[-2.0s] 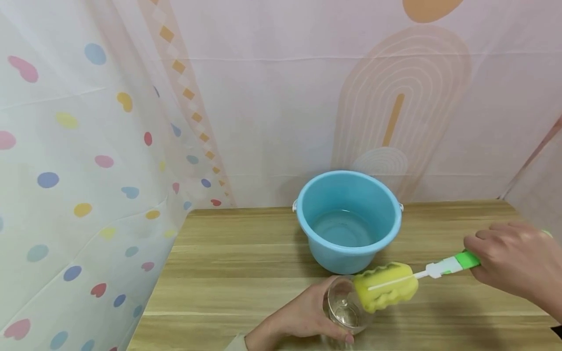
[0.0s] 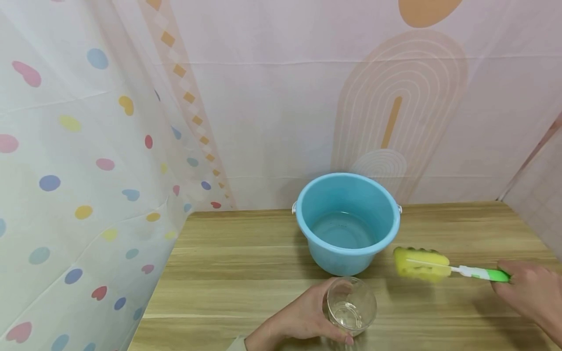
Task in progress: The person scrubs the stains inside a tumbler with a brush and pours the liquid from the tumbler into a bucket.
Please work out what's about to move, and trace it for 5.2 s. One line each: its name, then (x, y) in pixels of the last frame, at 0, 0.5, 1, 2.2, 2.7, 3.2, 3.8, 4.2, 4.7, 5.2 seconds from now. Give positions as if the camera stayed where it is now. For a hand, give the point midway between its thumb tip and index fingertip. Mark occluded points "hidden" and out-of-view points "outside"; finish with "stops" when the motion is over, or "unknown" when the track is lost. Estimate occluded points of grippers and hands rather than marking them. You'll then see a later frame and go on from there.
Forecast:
right hand: (488, 277) (488, 281) (479, 279) (473, 280) (472, 284) (471, 276) (455, 257) (443, 250) (428, 238) (408, 230)

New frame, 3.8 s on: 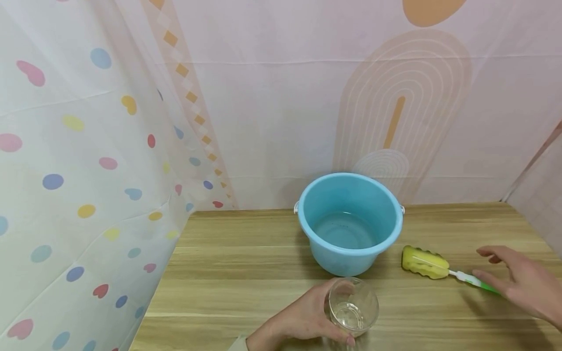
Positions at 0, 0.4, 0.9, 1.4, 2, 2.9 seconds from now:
right hand: (459, 259) (446, 251) (431, 239) (411, 231) (389, 225) (378, 218)

